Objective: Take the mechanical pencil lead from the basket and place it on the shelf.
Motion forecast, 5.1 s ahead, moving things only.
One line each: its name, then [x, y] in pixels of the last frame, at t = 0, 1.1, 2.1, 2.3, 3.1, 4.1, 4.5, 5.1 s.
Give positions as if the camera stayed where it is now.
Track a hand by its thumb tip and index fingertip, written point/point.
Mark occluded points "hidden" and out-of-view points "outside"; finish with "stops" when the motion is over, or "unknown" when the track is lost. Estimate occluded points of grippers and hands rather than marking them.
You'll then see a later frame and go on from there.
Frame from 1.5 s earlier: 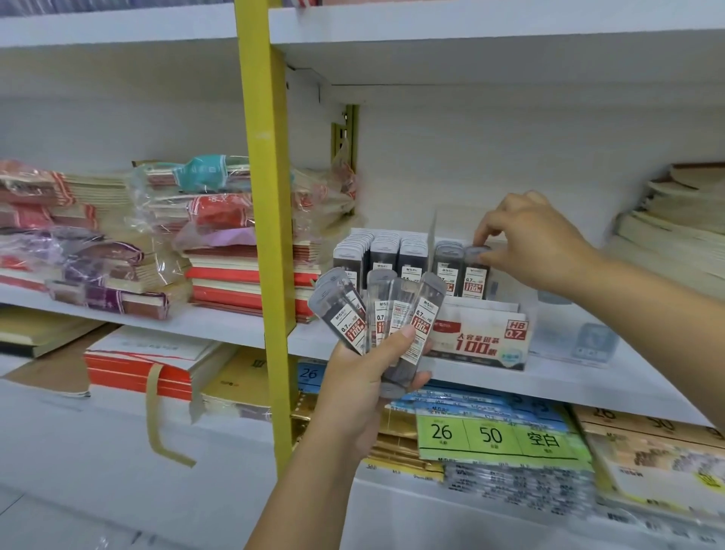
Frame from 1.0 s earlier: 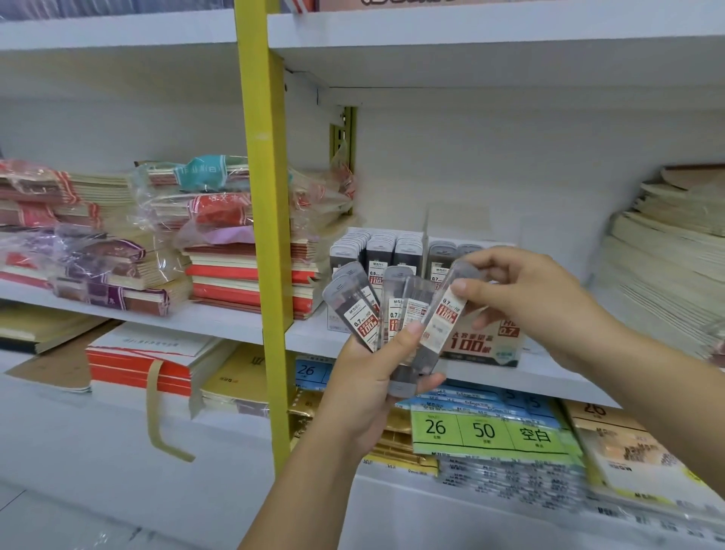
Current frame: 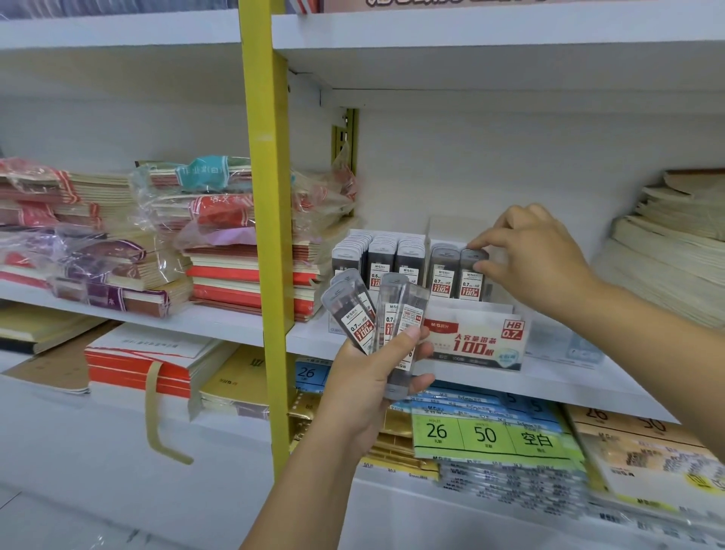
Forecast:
clear pencil lead case: [409, 323] [460, 371] [481, 255] [478, 252] [496, 275] [499, 282] hidden hidden
clear pencil lead case: [390, 315] [393, 319] [418, 324] [416, 324] [422, 322] [523, 230] [498, 276] [498, 276]
clear pencil lead case: hidden hidden hidden hidden [407, 314] [413, 334] stops
clear pencil lead case: [355, 318] [347, 319] [377, 323] [375, 323] [377, 319] [375, 324] stops
left hand: [424, 329]/[420, 310] [404, 337]/[399, 324] [420, 336]/[424, 319] [420, 336]/[421, 319] [424, 336]/[427, 322] [420, 324]/[431, 321] stops
right hand: [471, 255]/[469, 235] [450, 378]/[442, 343] [475, 250]/[480, 218] [476, 247]/[478, 216] [491, 243]/[486, 242] [525, 206]/[533, 186] [489, 248]/[486, 236] [489, 249]/[490, 238]

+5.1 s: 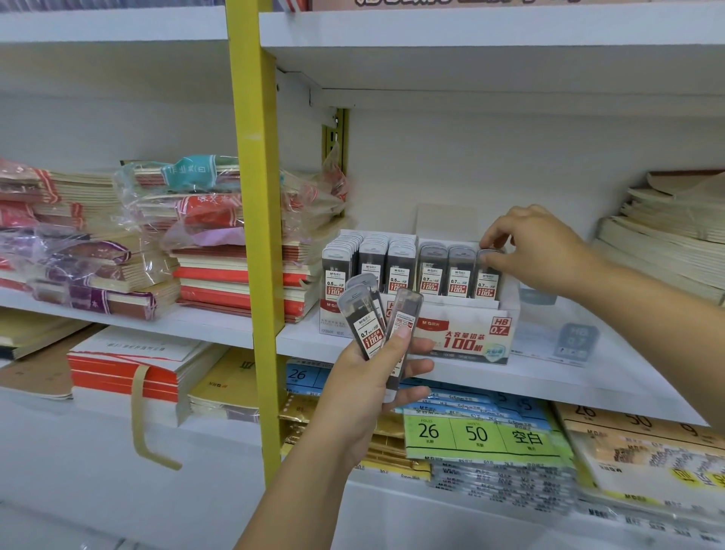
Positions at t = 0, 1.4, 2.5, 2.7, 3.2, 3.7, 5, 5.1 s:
clear pencil lead case: [400, 333] [488, 258] [369, 274] [368, 275] [369, 267] stops
clear pencil lead case: [366, 325] [375, 327] [308, 324] [316, 322] [356, 318] [463, 226] [460, 276] [460, 276]
clear pencil lead case: hidden hidden [280, 315] [287, 316] [308, 319] [342, 316] [500, 232] [505, 237]
left hand: [407, 323]/[420, 322] [392, 324]/[402, 322] [311, 321]/[310, 310] [318, 322]/[319, 310] [327, 322]/[342, 314] [351, 324]/[364, 322] [426, 328]/[416, 284] [439, 335]/[430, 280]
right hand: [479, 249]/[480, 239] [484, 260]/[486, 207] [364, 266]/[358, 241] [371, 246]/[366, 221] [356, 277]/[359, 260] [460, 194]/[469, 178] [526, 204]/[524, 188] [525, 210]/[519, 193]

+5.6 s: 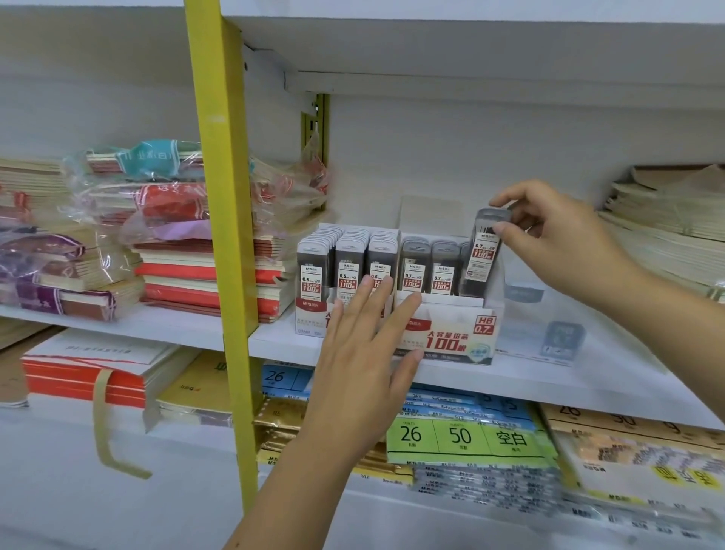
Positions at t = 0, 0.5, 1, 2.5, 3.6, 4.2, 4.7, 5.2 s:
clear pencil lead case: [484, 252] [419, 261] [413, 270] stops
clear pencil lead case: hidden hidden hidden hidden outside outside [480, 492] [435, 483]
clear pencil lead case: hidden hidden hidden outside outside outside [444, 443] [392, 458]
clear pencil lead case: hidden hidden hidden hidden outside outside [376, 475] [338, 422]
left hand: [419, 345]/[417, 285] [414, 348]/[411, 288] [403, 400]/[407, 356] outside outside outside [431, 512]/[430, 491] [402, 454]/[396, 429]
right hand: [492, 225]/[490, 206] [424, 232]/[422, 216] [469, 333]/[453, 320] outside outside outside [446, 486]/[434, 465] [399, 495]/[398, 458]

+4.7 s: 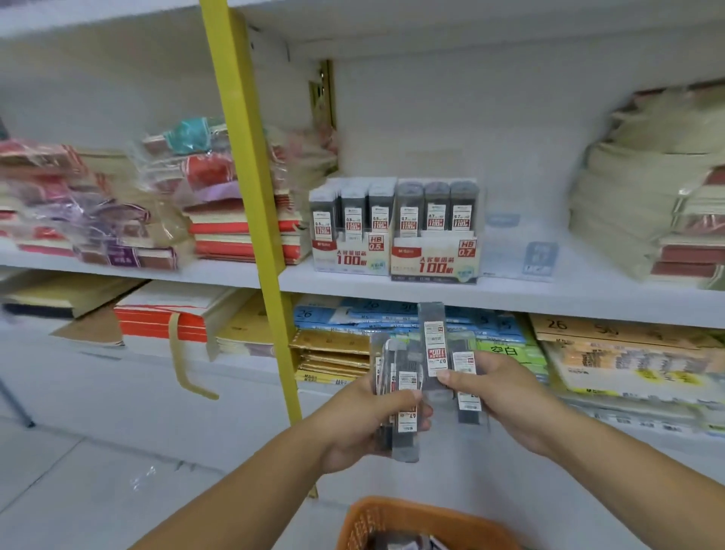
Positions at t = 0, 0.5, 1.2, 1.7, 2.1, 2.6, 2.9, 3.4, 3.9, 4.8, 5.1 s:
clear pencil lead case: [464, 380] [427, 373] [428, 339] [432, 243] [416, 180] [426, 206] stops
clear pencil lead case: [435, 345] [393, 356] [382, 344] [356, 286] [335, 269] [347, 273] [363, 271] [409, 259] [404, 196] [396, 198] [396, 198]
clear pencil lead case: hidden hidden hidden [337, 232] [318, 222] [326, 224] [341, 222] [353, 246] [360, 250] [393, 261] [401, 283]
clear pencil lead case: [381, 369] [351, 334] [350, 312] [312, 262] [296, 252] [304, 257] [316, 258] [322, 260] [322, 259] [339, 266] [318, 256]
left hand: [423, 391]/[424, 381] [401, 353]/[398, 339] [390, 334]/[380, 315] [361, 271]/[351, 254] [342, 257]/[327, 240] [353, 263]/[345, 247] [371, 264]/[371, 252] [375, 270]/[371, 262] [368, 273]/[371, 263] [388, 280]/[392, 266] [369, 259]/[372, 260]
right hand: [436, 375]/[427, 361] [397, 380]/[398, 357] [424, 345]/[415, 326] [459, 224]/[456, 201] [417, 161]/[415, 146] [411, 189]/[406, 178] [375, 302]/[387, 286] [439, 247]/[443, 220] [409, 178]/[406, 163] [391, 257]/[396, 248] [403, 275]/[384, 259]

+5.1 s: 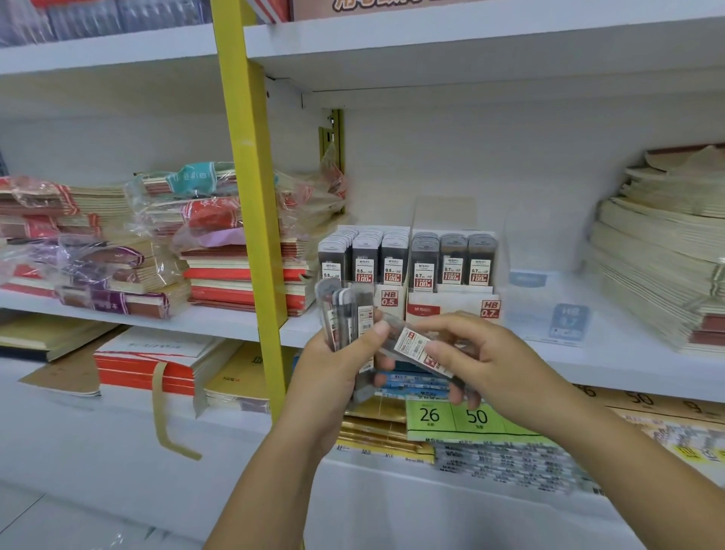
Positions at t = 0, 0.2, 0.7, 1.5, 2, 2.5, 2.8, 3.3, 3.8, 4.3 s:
clear pencil lead case: [421, 350] [427, 338] [440, 241] [422, 266] stops
clear pencil lead case: hidden hidden hidden [391, 338] [429, 340] [435, 340] [481, 234] [454, 264] stops
clear pencil lead case: hidden hidden hidden [371, 329] [370, 343] [386, 322] [384, 330] [384, 323] [409, 330] [445, 334]
clear pencil lead case: hidden hidden hidden [357, 328] [356, 337] [372, 324] [368, 322] [366, 322] [381, 326] [392, 343]
clear pencil lead case: [330, 318] [329, 320] [347, 319] [344, 323] [344, 334] [358, 323] [354, 321] [351, 321] [360, 323] [374, 336]
left hand: [388, 325]/[388, 321] [381, 331]/[380, 324] [390, 340]/[387, 337] [397, 333]/[402, 318] [407, 354]/[398, 333] [404, 338]/[400, 342] [390, 336]/[398, 326] [390, 329]/[397, 314] [409, 328]/[418, 318] [424, 351]/[431, 336]
right hand: [425, 342]/[405, 324] [445, 328]/[439, 303] [445, 222]/[457, 208] [433, 271]/[420, 253] [447, 331]/[469, 314] [433, 346]/[440, 331] [471, 233]/[475, 178] [451, 246]/[436, 224] [449, 258]/[434, 243] [456, 299]/[459, 281]

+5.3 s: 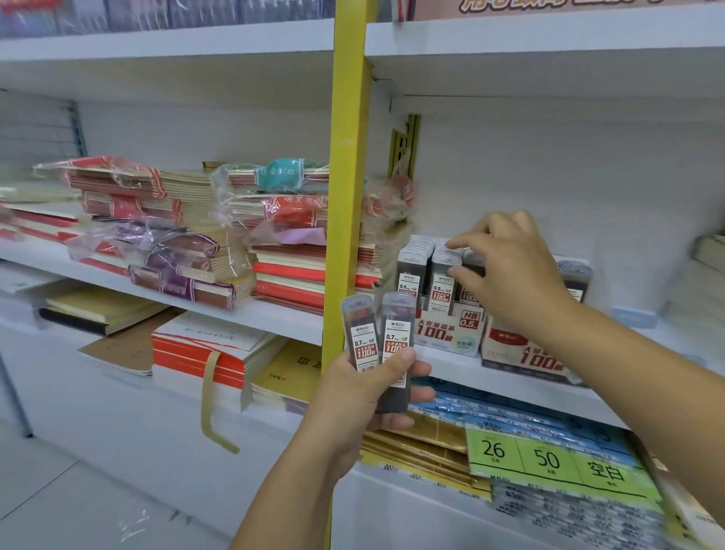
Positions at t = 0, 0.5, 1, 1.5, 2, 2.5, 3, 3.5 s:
clear pencil lead case: [397, 346] [441, 358] [580, 263] [542, 294] hidden hidden hidden hidden
clear pencil lead case: [362, 338] [396, 342] [429, 342] [472, 351] [537, 325] [560, 292] [555, 298] hidden
left hand: [408, 349]/[406, 335] [417, 342]/[430, 336] [444, 342]/[451, 337] [479, 359]/[487, 350] [516, 344]/[514, 331] [495, 359]/[502, 302] [497, 369]/[504, 312] outside
right hand: [448, 259]/[448, 238] [441, 318]/[444, 288] [579, 236]/[604, 210] [550, 280]/[544, 253] [553, 295]/[555, 269] [563, 273]/[567, 248] [603, 288]/[590, 263] outside

